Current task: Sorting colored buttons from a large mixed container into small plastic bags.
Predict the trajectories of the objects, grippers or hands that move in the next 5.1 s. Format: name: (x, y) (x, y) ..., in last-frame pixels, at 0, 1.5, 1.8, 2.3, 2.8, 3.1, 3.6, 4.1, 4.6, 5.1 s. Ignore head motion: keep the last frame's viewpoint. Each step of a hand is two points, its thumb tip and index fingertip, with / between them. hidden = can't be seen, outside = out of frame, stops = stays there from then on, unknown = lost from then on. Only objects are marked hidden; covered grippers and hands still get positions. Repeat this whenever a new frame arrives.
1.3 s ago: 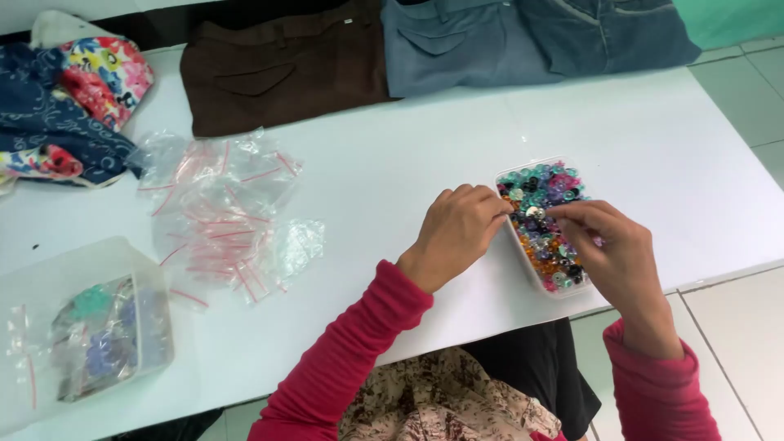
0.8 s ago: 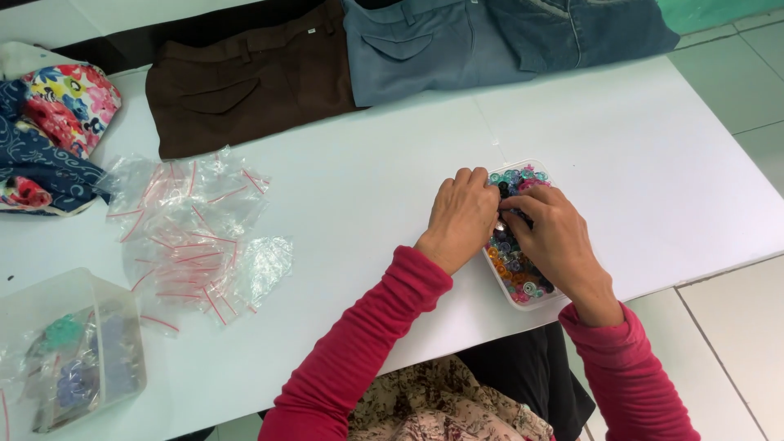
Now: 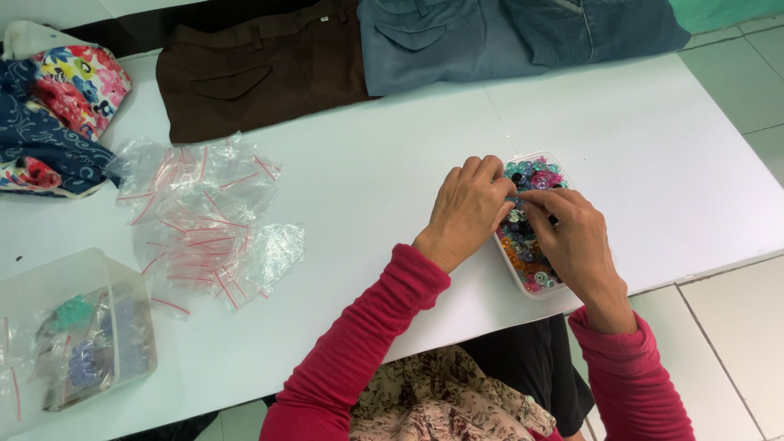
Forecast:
teal button: hidden hidden hidden (507, 212) (448, 230) (415, 239) (366, 254) stops
teal button: hidden hidden hidden hidden hidden hidden hidden hidden (473, 224) (379, 242)
left hand: (506, 202)/(505, 196) (514, 202)/(508, 201) (511, 205)/(503, 202) (500, 215)/(515, 205) (371, 251)/(380, 231) (402, 221)/(411, 206) (490, 181)/(495, 179) (491, 187)/(508, 178) (451, 222)/(468, 190) (368, 246)/(377, 220)
right hand: (530, 206)/(522, 196) (533, 206)/(531, 198) (526, 208)/(527, 202) (518, 222)/(519, 204) (390, 250)/(387, 241) (431, 245)/(427, 239) (515, 191)/(512, 174) (517, 206)/(517, 190) (477, 233)/(469, 215) (391, 251)/(382, 234)

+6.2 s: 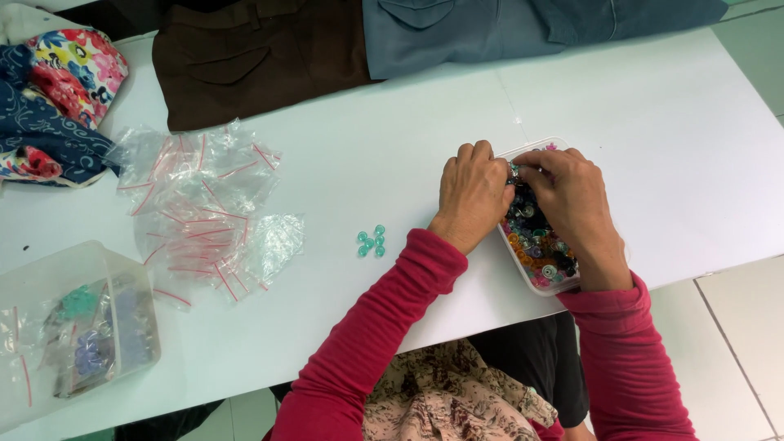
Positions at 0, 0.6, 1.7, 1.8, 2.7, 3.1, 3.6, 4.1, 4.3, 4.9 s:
small zip bag with red seal: hidden hidden hidden hidden hidden hidden hidden (263, 258) (263, 260) (304, 179)
teal button: hidden (451, 200) (361, 230) (361, 230) (361, 230) hidden hidden hidden hidden hidden
teal button: hidden (480, 190) (374, 230) (374, 230) (374, 230) hidden hidden hidden hidden hidden
left hand: (506, 188)/(498, 179) (451, 208)/(447, 196) (497, 204)/(513, 201) (491, 197)/(502, 209) (514, 210)/(518, 198) (398, 244)/(395, 230) (325, 262)/(323, 249) (225, 313)/(225, 304) (218, 315)/(211, 306) (294, 190)/(297, 189)
right hand: (522, 171)/(519, 163) (484, 190)/(481, 183) (559, 209)/(542, 197) (559, 205)/(544, 193) (538, 202)/(540, 197) (416, 245)/(414, 235) (352, 239)/(351, 230) (271, 273)/(272, 269) (267, 265)/(269, 265) (328, 184)/(328, 177)

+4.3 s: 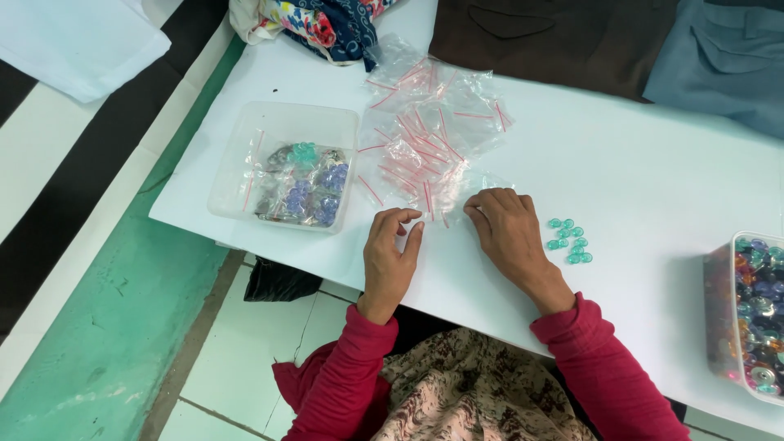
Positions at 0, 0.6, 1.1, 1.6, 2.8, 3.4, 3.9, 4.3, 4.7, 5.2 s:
small zip bag with red seal: (466, 202) (582, 153) (584, 173) (593, 174) (562, 162) (571, 180) (567, 176) (573, 183) stops
left hand: (420, 226)/(418, 215) (580, 157)/(574, 159) (575, 173)/(571, 171) (614, 199)/(616, 140) (566, 173)/(575, 131) (573, 203)/(585, 158) (574, 195)/(582, 151) (577, 202)/(589, 159) (579, 209)/(594, 166) (580, 203)/(591, 160)
right hand: (472, 208)/(470, 209) (610, 168)/(606, 162) (593, 181)/(600, 174) (592, 184)/(594, 189) (548, 216)/(552, 203) (594, 183)/(603, 163) (579, 222)/(576, 209) (579, 229)/(576, 219) (603, 208)/(607, 198) (599, 209)/(599, 197)

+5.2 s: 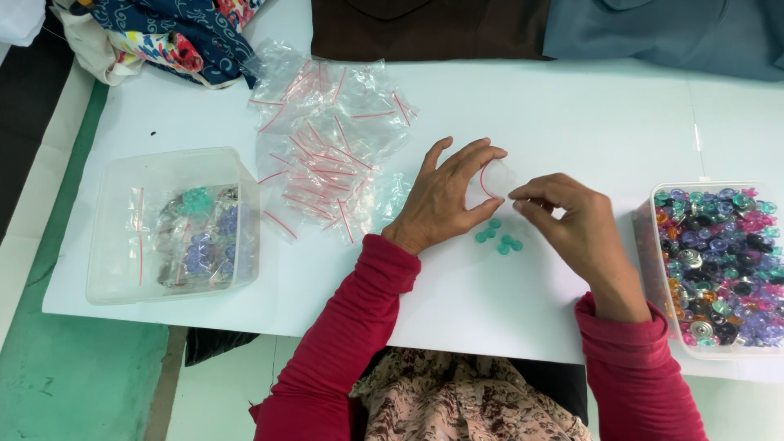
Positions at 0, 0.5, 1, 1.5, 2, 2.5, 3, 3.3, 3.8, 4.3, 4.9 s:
small zip bag with red seal: (492, 180) (491, 183) (496, 190) (494, 189) (496, 193) (484, 175) (491, 184) (496, 191) (487, 179) (525, 183) (524, 175)
left hand: (502, 201)/(501, 154) (499, 202)/(499, 155) (501, 208)/(508, 168) (499, 207)/(504, 167) (502, 210)/(509, 170) (490, 195)/(493, 151) (496, 203)/(500, 156) (505, 206)/(509, 169) (476, 183)/(511, 158) (521, 189)/(525, 181) (516, 189)/(509, 185)
right hand: (518, 207)/(515, 195) (507, 229)/(500, 218) (529, 194)/(525, 179) (512, 242)/(497, 235) (516, 203)/(514, 186) (493, 263)/(476, 230) (500, 242)/(492, 228) (512, 203)/(508, 187) (524, 194)/(518, 170) (510, 187)/(514, 182) (514, 189)/(517, 196)

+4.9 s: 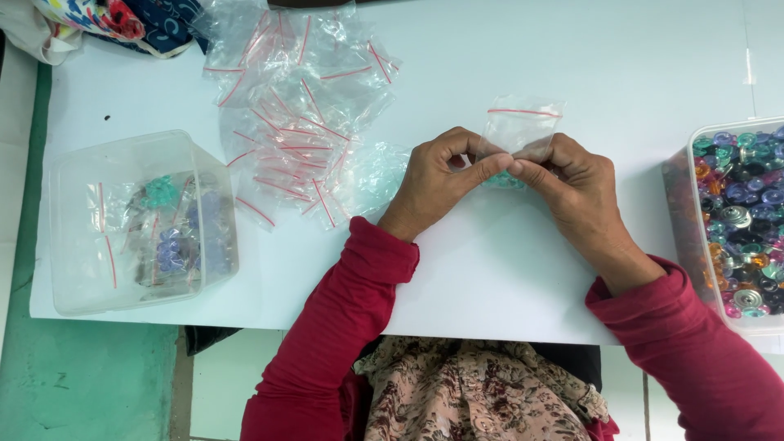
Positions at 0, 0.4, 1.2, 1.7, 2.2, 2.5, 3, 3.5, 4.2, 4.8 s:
small zip bag with red seal: (517, 142) (521, 146) (524, 141) (525, 139) (521, 148) (520, 152) (528, 148) (517, 161) (375, 230) (126, 283)
left hand: (507, 161)/(500, 156) (505, 160)/(496, 165) (508, 164)/(498, 165) (506, 158)/(500, 161) (515, 167)/(506, 164) (516, 173)/(516, 160) (515, 162)/(515, 143) (509, 165)/(507, 170) (330, 223)/(325, 216) (76, 293)/(80, 292)
right hand: (506, 160)/(511, 167) (499, 168)/(504, 170) (516, 156)/(520, 165) (508, 156)/(515, 168) (510, 155)/(514, 159) (539, 150)/(544, 151) (546, 152)/(547, 150) (528, 170)/(534, 165) (399, 225)/(399, 224) (148, 268)/(121, 240)

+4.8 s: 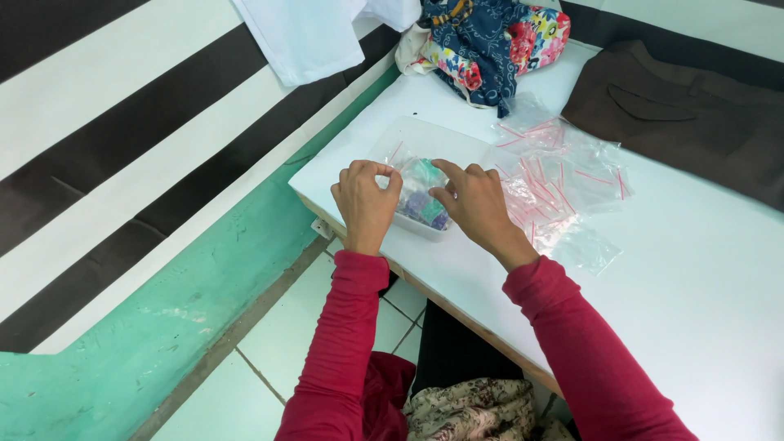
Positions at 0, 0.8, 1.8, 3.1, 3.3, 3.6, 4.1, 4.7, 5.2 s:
black button: hidden hidden hidden outside (733, 324) (735, 325) (739, 326) (739, 326) hidden
black button: hidden hidden hidden outside outside outside (755, 325) stops
left hand: (394, 175)/(392, 177) (586, 254)/(588, 247) outside outside (730, 326)/(727, 317) outside outside outside (715, 324)/(707, 316)
right hand: (436, 191)/(435, 166) (604, 257)/(607, 240) outside outside outside/(783, 342) outside outside outside (747, 346)/(744, 343)

